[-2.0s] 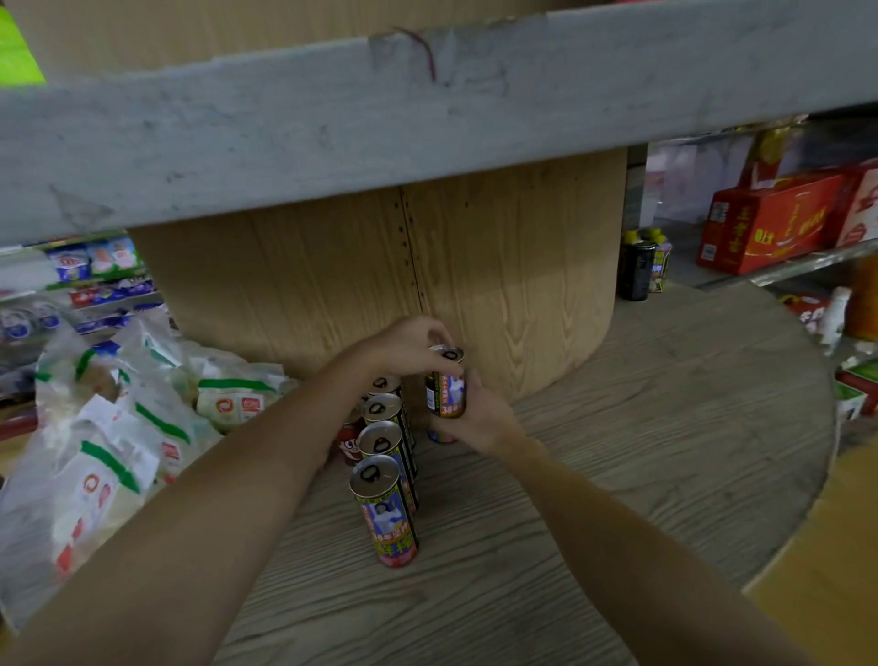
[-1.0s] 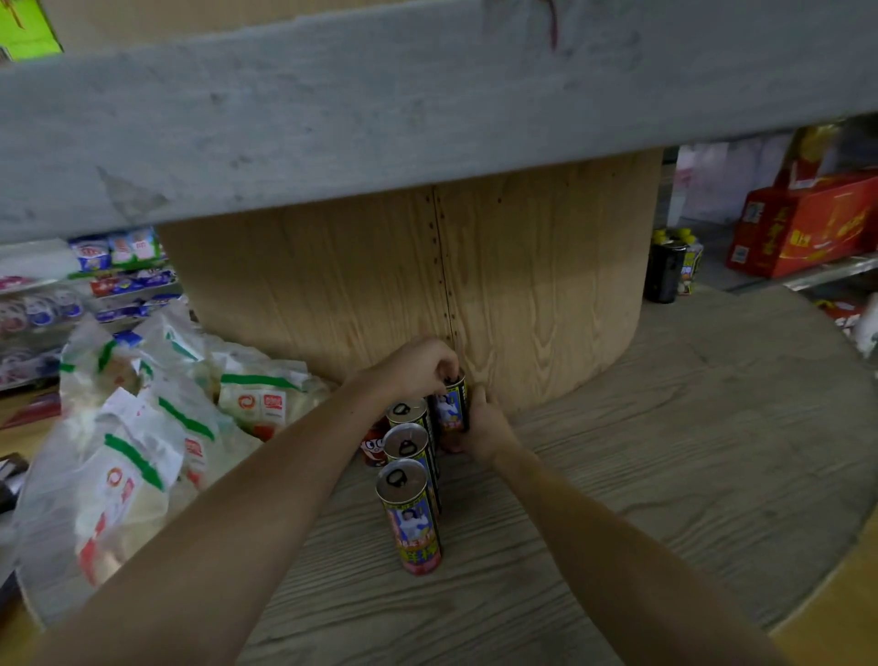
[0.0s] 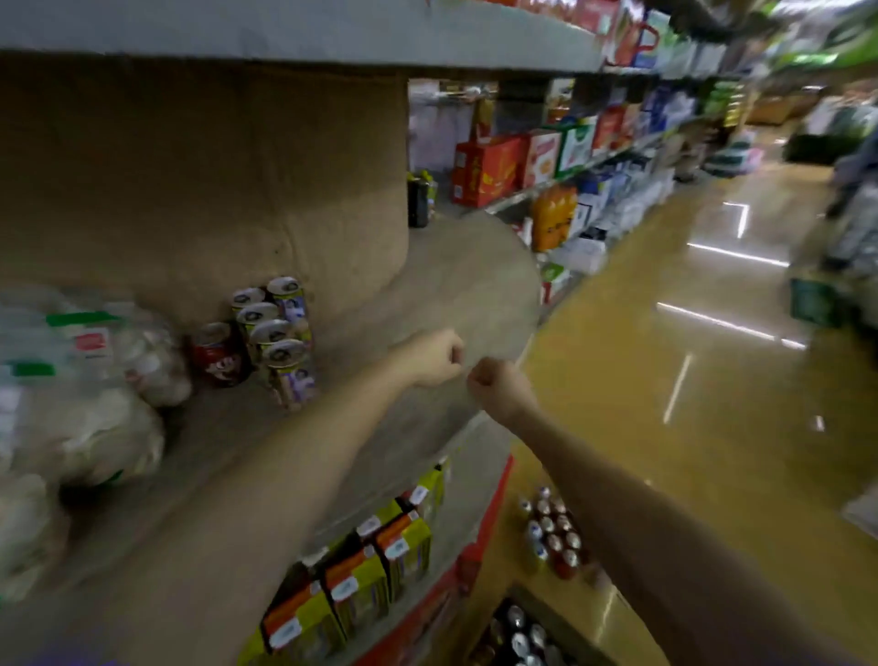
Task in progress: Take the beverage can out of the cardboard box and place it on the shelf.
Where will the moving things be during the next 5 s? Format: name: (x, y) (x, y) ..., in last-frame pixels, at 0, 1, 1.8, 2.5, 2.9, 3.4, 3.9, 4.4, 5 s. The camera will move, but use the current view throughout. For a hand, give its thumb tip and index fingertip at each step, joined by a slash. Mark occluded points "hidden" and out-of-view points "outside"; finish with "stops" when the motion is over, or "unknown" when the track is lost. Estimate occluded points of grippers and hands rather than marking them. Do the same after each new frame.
tall colorful beverage can: hidden outside outside outside outside (622, 529) (621, 407) (562, 374) (447, 362)
left hand: (451, 368)/(449, 374) (657, 618)/(655, 627) outside outside outside (611, 561)/(608, 536) (638, 421)/(626, 378) (606, 390)/(560, 348) (477, 359)/(443, 331)
right hand: (476, 384)/(479, 392) (714, 664)/(711, 656) outside outside outside (630, 526)/(627, 515) (633, 361)/(638, 374) (569, 428)/(575, 404) (446, 416)/(453, 387)

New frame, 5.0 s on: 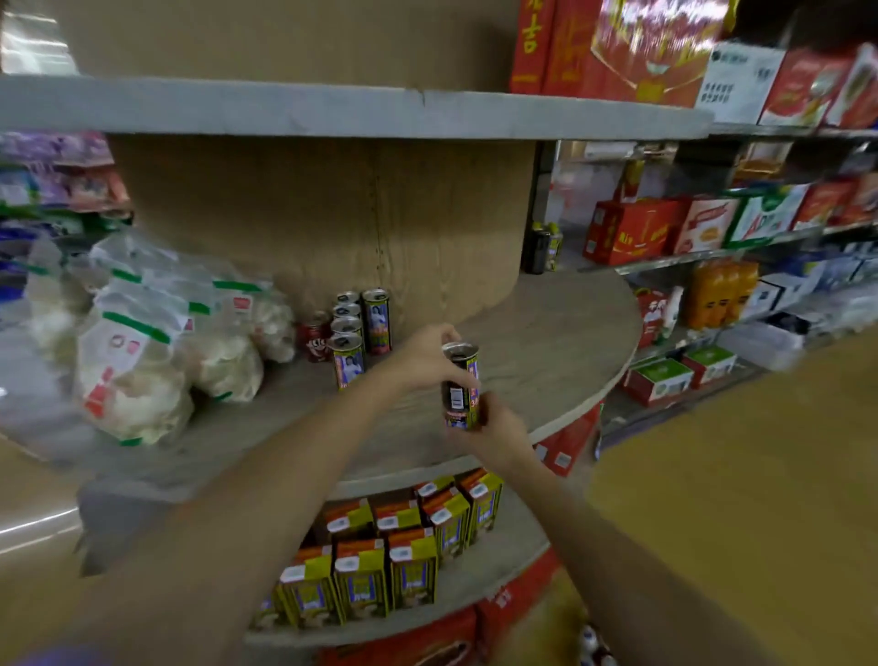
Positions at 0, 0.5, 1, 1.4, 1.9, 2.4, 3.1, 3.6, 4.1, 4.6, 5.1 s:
tall colorful beverage can: (461, 386) (413, 352) (399, 342) (381, 337) (380, 342) (381, 338) (380, 329) stops
left hand: (479, 387)/(462, 356) (410, 351)/(420, 326) (388, 339)/(411, 317) (376, 324)/(387, 308) (375, 309)/(375, 309) (379, 308)/(383, 309) (445, 344)/(448, 348) (544, 481)/(539, 489) (625, 629)/(623, 640) outside outside
right hand: (444, 432)/(465, 412) (399, 389)/(426, 374) (389, 376)/(406, 357) (372, 362)/(384, 347) (379, 360)/(393, 346) (376, 354)/(390, 341) (460, 372)/(465, 365) (565, 534)/(573, 527) outside outside outside

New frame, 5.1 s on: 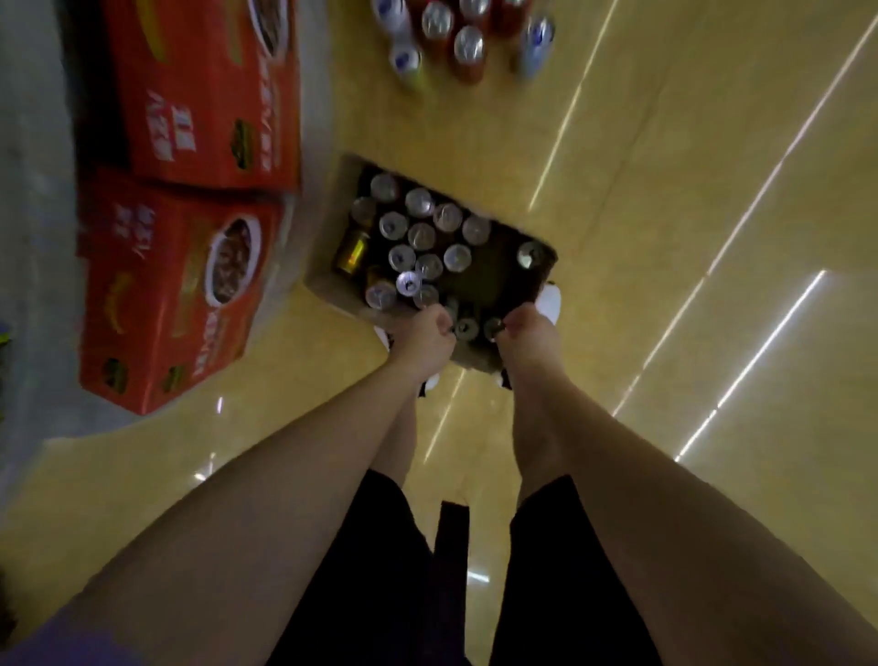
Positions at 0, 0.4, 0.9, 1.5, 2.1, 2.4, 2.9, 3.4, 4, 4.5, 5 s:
tall colorful beverage can: (450, 310) hidden hidden hidden (408, 292) outside hidden hidden hidden hidden hidden
left hand: (447, 333)/(449, 331) (429, 314)/(433, 309) (436, 313)/(443, 305) (424, 307)/(427, 303) (372, 310)/(381, 274) (25, 373)/(86, 81) unknown
right hand: (508, 335)/(508, 328) (461, 317)/(458, 312) (467, 309)/(461, 306) (442, 310)/(455, 295) (395, 320)/(430, 256) unknown

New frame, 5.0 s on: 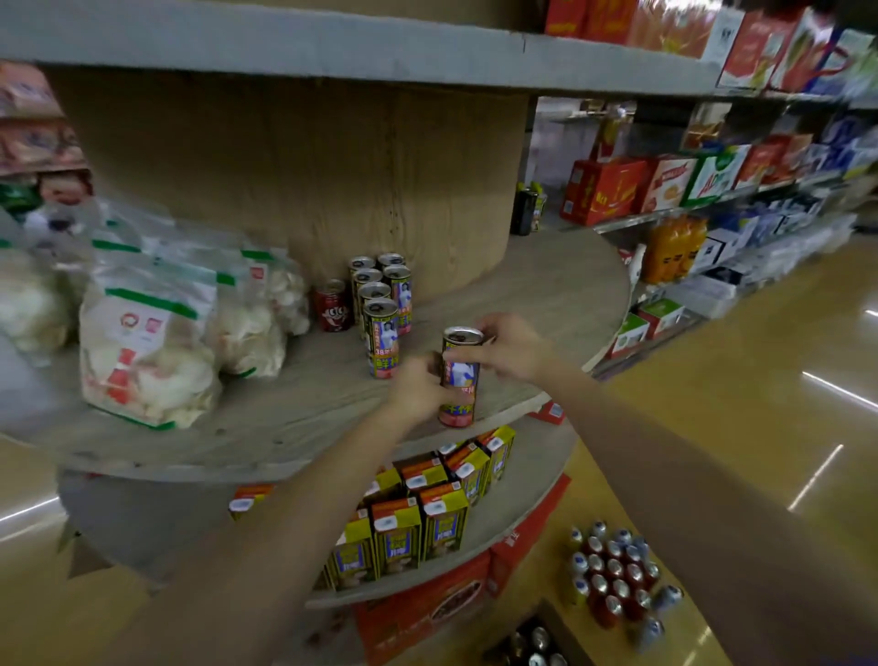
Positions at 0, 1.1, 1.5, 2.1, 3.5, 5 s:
tall colorful beverage can: (460, 378) (409, 312) stops
tall colorful beverage can: outside outside outside outside outside (676, 609)
left hand: (470, 402)/(456, 380) (388, 269)/(387, 272) (422, 271)/(422, 274) (568, 445)/(565, 453) outside (656, 648)/(667, 619)
right hand: (443, 355)/(470, 354) (404, 302)/(413, 283) (433, 332)/(444, 326) (602, 473)/(597, 472) outside (681, 607)/(694, 588)

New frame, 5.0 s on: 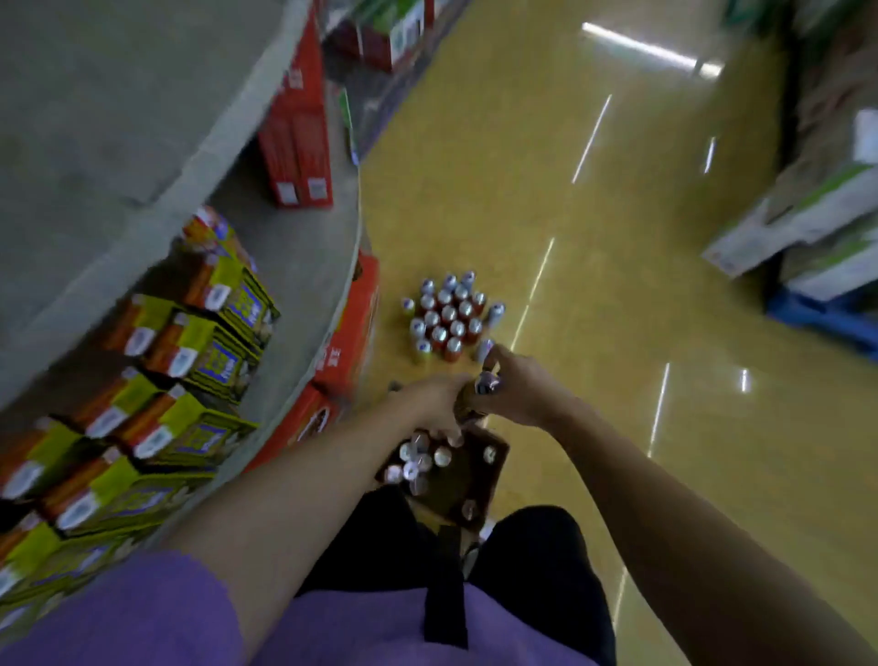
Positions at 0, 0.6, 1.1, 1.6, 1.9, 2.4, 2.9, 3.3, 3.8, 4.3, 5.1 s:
tall colorful beverage can: (476, 393) (483, 254) (412, 208) (98, 165) outside outside outside outside outside outside outside
left hand: (463, 442)/(473, 398) (515, 272)/(493, 249) (468, 134)/(438, 159) (148, 110)/(8, 36) outside outside outside outside outside outside (484, 372)/(485, 374)
right hand: (476, 402)/(488, 369) (537, 186)/(533, 223) (454, 231)/(457, 247) (157, 262)/(252, 237) outside outside outside outside outside (33, 210)/(35, 205) (518, 411)/(524, 411)

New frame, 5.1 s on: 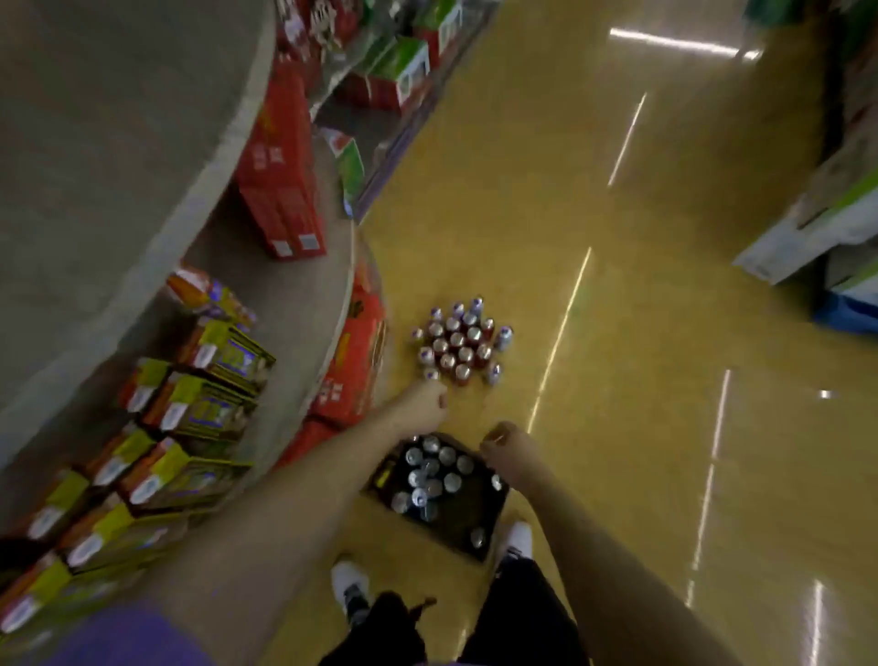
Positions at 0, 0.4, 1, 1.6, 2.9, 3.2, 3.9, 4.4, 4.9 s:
tall colorful beverage can: (477, 537) hidden hidden hidden (335, 349) (224, 299) (57, 184) outside outside
left hand: (440, 416)/(438, 420) (459, 470)/(458, 478) (451, 523)/(451, 527) (453, 512)/(450, 515) (377, 378)/(391, 330) (353, 272)/(343, 223) (236, 163)/(187, 95) outside outside
right hand: (485, 451)/(489, 452) (494, 486)/(491, 487) (469, 526)/(472, 521) (465, 532)/(475, 526) (355, 336)/(375, 309) (312, 170)/(333, 185) (215, 276)/(236, 196) outside/(23, 259) outside

